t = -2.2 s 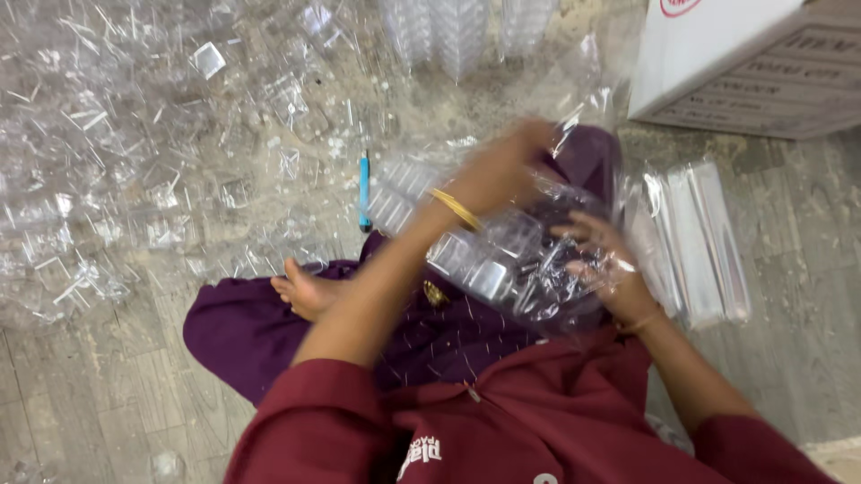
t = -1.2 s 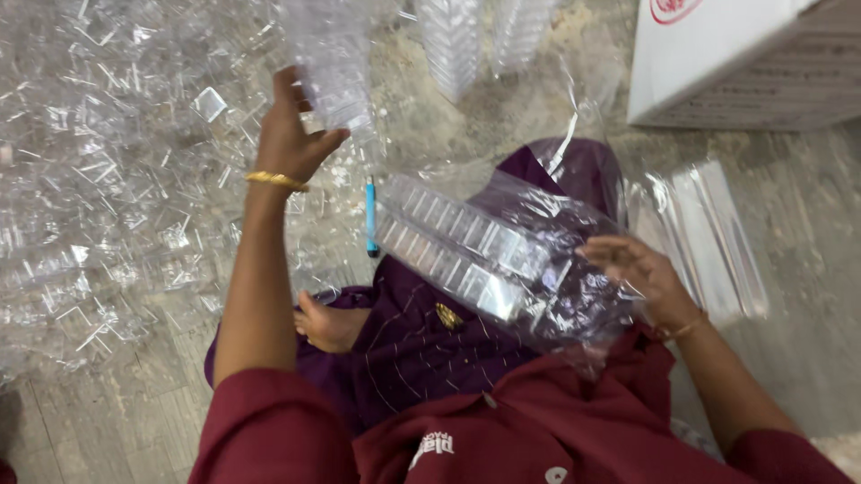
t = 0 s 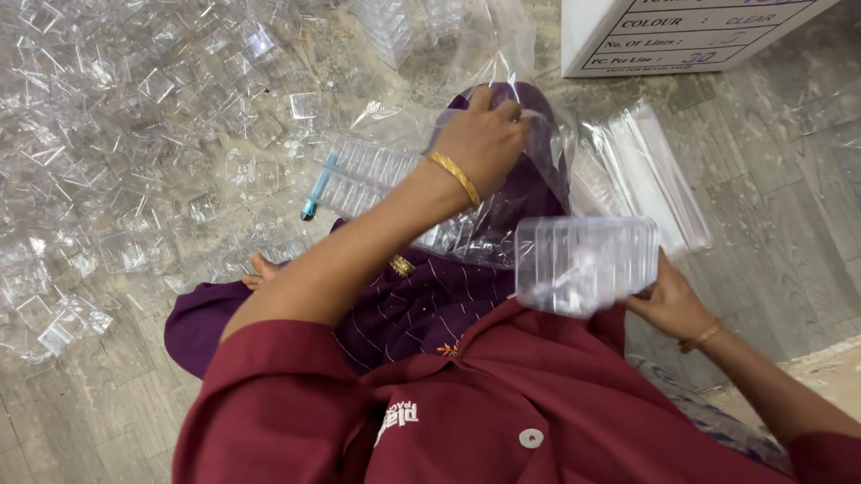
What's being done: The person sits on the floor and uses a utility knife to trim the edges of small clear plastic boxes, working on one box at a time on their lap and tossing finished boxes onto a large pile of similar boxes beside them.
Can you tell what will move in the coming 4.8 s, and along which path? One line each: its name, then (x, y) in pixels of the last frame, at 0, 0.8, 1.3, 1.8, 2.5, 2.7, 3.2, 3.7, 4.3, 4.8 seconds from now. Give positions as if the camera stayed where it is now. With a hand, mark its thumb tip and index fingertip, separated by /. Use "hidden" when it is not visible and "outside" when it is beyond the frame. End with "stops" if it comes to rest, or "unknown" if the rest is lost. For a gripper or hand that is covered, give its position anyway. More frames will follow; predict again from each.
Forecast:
clear bag of stacked boxes: (430, 199) (440, 186) (487, 174) (488, 174) (518, 160) (742, 188) (851, 260) (818, 252) (818, 252) hidden
long stack of clear boxes: (587, 263) (579, 222) (511, 124) (494, 119) (536, 101) (788, 124) hidden hidden hidden hidden
empty clear plastic bag: (511, 67) (511, 67) (511, 67) (511, 67) (511, 67) (511, 67) (511, 67) (511, 67) (505, 126) (497, 105)
left hand: (502, 146)/(513, 129) (587, 190)/(583, 187) (687, 228)/(683, 217) (671, 195)/(677, 175) (703, 215)/(793, 123) (600, 115)/(647, 82) (525, 127)/(544, 113) (525, 126)/(541, 116) (462, 153)/(480, 123) (392, 162)/(371, 130)
right hand: (617, 295)/(632, 236) (648, 281)/(634, 229) (643, 189)/(632, 154) (623, 172)/(613, 165) (671, 155)/(656, 155) unknown

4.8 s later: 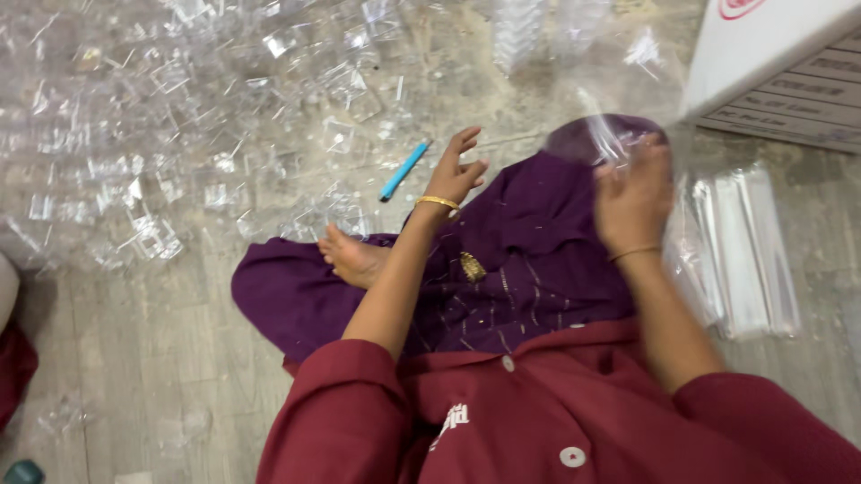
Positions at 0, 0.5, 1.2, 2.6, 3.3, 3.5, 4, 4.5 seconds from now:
blue utility knife: (405, 171) (405, 171) (405, 171) (405, 171) (453, 173) (490, 104) (443, 149) (457, 145)
empty clear plastic bag: (622, 128) (675, 78) hidden (644, 120) stops
small clear plastic box: hidden hidden hidden (392, 176) (371, 180) (404, 167) (430, 175) (431, 168)
left hand: (488, 159)/(473, 121) (337, 150)/(340, 134) (208, 13)/outside (413, 201)/(370, 145) (393, 191)/(343, 145) (428, 189)/(391, 135) (418, 180)/(418, 172) (399, 157)/(412, 158)
right hand: (603, 171)/(645, 138) (611, 122)/(627, 89) outside (476, 154)/(478, 133) (480, 172)/(474, 164) (471, 146)/(480, 129) (442, 197)/(433, 104) (451, 197)/(429, 120)

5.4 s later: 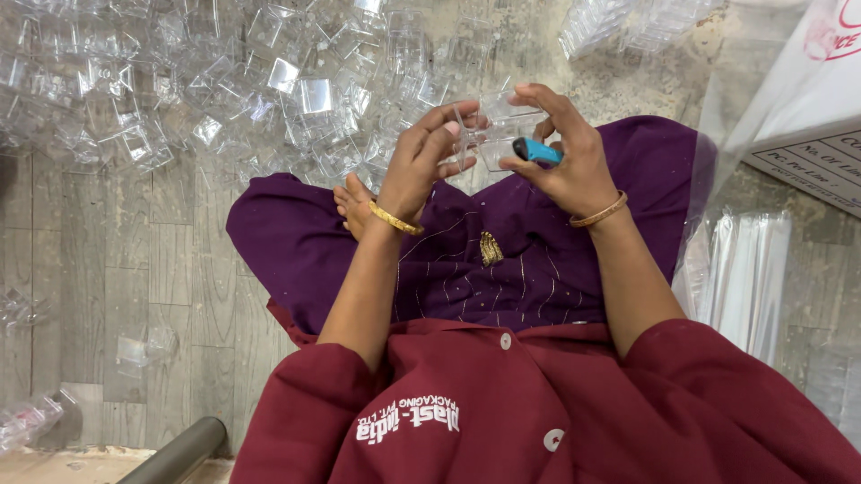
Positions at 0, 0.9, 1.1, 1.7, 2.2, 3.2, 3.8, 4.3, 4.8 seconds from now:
blue utility knife: (537, 152) (551, 77) (617, 63) (528, 148) (516, 149) (492, 132) (514, 157) (451, 205) (503, 131)
small clear plastic box: (492, 134) (572, 68) (563, 75) (563, 75) hidden hidden hidden hidden hidden
small clear plastic box: hidden (479, 52) (472, 58) (436, 118) (441, 148) (437, 130) (429, 106) (447, 110) (473, 100)
left hand: (455, 128)/(471, 106) (507, 103)/(502, 69) (503, 124)/(493, 86) (424, 139)/(402, 91) (427, 177)/(425, 89) (418, 154)/(424, 74) (454, 135)/(410, 59) (471, 133)/(432, 63) (498, 135)/(442, 80)
right hand: (497, 168)/(521, 87) (568, 106)/(575, 46) (595, 92)/(595, 74) (516, 170)/(521, 121) (539, 153)/(529, 119) (505, 163)/(511, 123) (524, 161)/(523, 134) (457, 199)/(461, 181) (509, 138)/(511, 123)

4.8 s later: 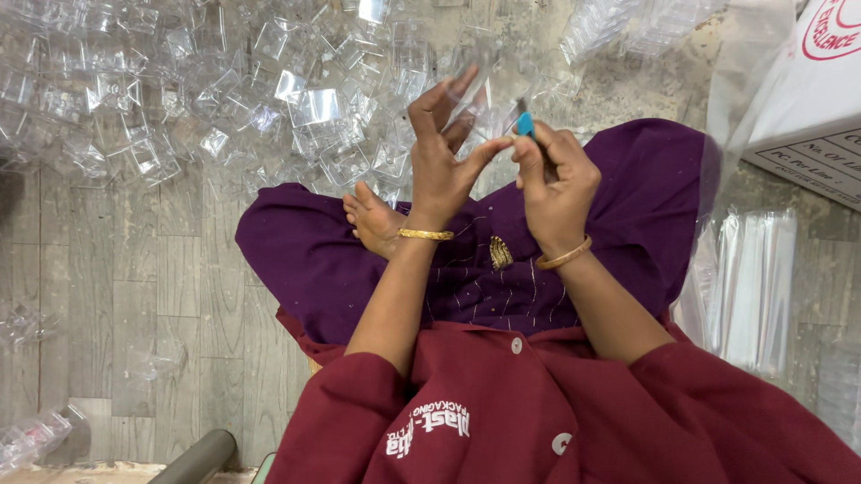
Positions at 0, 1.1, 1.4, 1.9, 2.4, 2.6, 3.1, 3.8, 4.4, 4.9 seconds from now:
blue utility knife: (529, 132) (583, 124) (584, 133) (579, 138) (539, 146) (539, 140) (533, 142) (521, 156) (533, 146) (566, 139)
small clear plastic box: (482, 105) (510, 131) (507, 131) (512, 120) (492, 133) (498, 135) (482, 133) (480, 141) (484, 144) (493, 129)
left hand: (507, 139)/(452, 86) (484, 122)/(480, 128) (475, 115)/(471, 120) (467, 113)/(484, 129) (466, 136)/(471, 118) (467, 140)/(472, 107) (448, 107)/(449, 131) (447, 142)/(446, 132) (462, 131)/(459, 118) (418, 103)/(424, 87)
right hand: (519, 141)/(521, 127) (522, 149)/(532, 75) (523, 147)/(534, 81) (536, 146)/(545, 73) (494, 170)/(529, 91) (494, 161)/(533, 99) (489, 153)/(513, 114) (495, 174)/(505, 94) (496, 180)/(497, 103) (513, 168)/(525, 89)

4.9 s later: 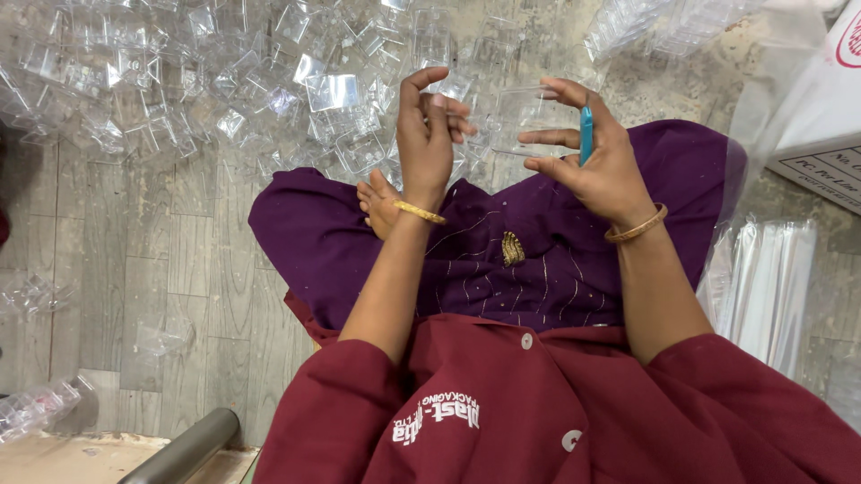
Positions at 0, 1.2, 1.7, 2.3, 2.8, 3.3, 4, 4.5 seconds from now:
blue utility knife: (587, 134) (550, 54) (528, 61) (522, 123) (512, 122) (555, 102) (609, 72) (549, 130)
small clear plastic box: (514, 121) (587, 76) (583, 81) (583, 81) (583, 81) hidden hidden hidden
small clear plastic box: hidden (437, 83) (461, 82) (475, 133) (478, 132) (509, 116) (584, 77) (587, 76)
small clear plastic box: hidden hidden hidden hidden hidden (435, 46) (437, 46) (483, 110)
left hand: (438, 92)/(445, 76) (419, 104)/(432, 101) (418, 94)/(423, 73) (465, 157)/(470, 137) (461, 154)/(455, 139) (486, 163)/(456, 78) (465, 99)/(478, 71) (448, 81)/(445, 55)
right hand: (530, 162)/(548, 82) (543, 66)/(545, 49) (508, 69)/(503, 70) (477, 164)/(494, 83) (471, 161)/(496, 89) (523, 150)/(539, 80) (583, 103)/(611, 55) (512, 136)/(529, 96)

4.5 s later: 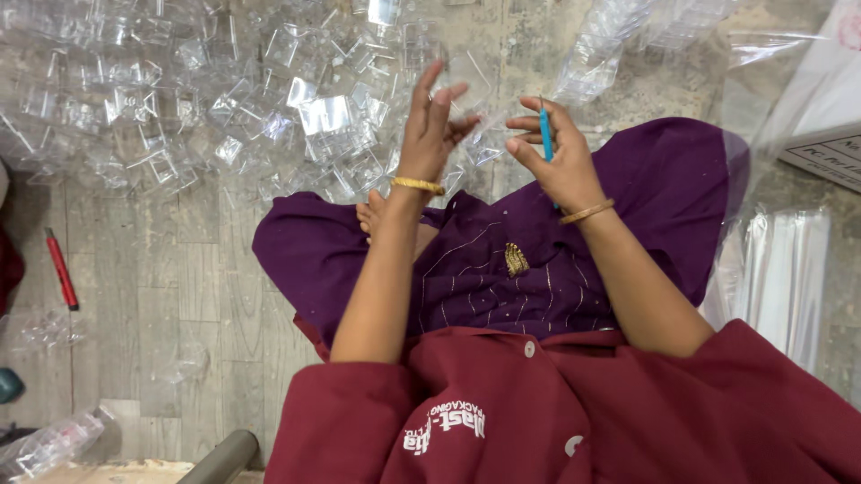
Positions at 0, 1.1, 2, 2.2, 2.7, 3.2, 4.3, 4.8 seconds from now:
blue utility knife: (546, 137) (565, 147) (634, 160) (688, 102) (623, 82) (545, 136) (563, 157) (587, 136)
small clear plastic box: (478, 121) (469, 132) (596, 112) (581, 78) hidden hidden hidden hidden
small clear plastic box: hidden hidden (482, 147) (483, 150) (472, 129) (498, 133) (493, 142) (497, 130)
left hand: (441, 94)/(436, 67) (416, 114)/(477, 88) (454, 164)/(452, 142) (492, 166)/(478, 119) (465, 117)/(446, 88) (477, 138)/(456, 81) (469, 136)/(459, 117) (487, 166)/(454, 73)
right hand: (509, 146)/(523, 104) (527, 140)/(527, 124) (626, 122)/(620, 123) (660, 84)/(657, 78) (622, 85)/(620, 48) (506, 153)/(518, 103) (524, 150)/(522, 134) (537, 137)/(539, 110)

